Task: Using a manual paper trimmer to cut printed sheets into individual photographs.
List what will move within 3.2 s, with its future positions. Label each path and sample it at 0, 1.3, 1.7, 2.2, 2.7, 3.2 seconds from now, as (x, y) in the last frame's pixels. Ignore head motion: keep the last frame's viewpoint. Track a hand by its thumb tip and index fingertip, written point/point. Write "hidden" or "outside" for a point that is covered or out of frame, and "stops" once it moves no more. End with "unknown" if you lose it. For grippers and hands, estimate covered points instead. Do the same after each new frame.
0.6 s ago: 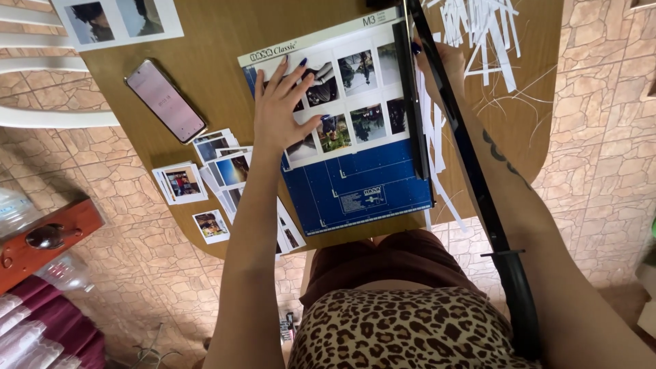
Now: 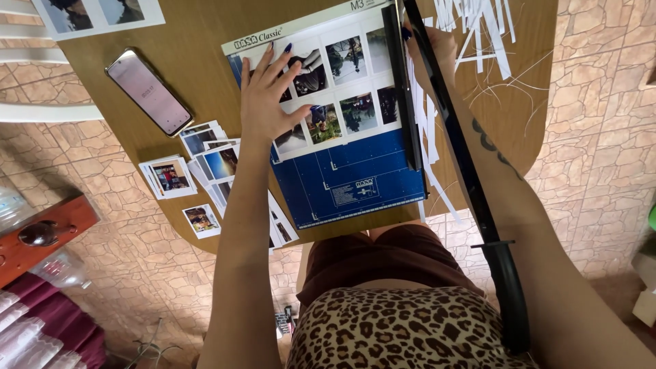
right hand: (414, 35)/(404, 40) (420, 113)/(415, 95) stops

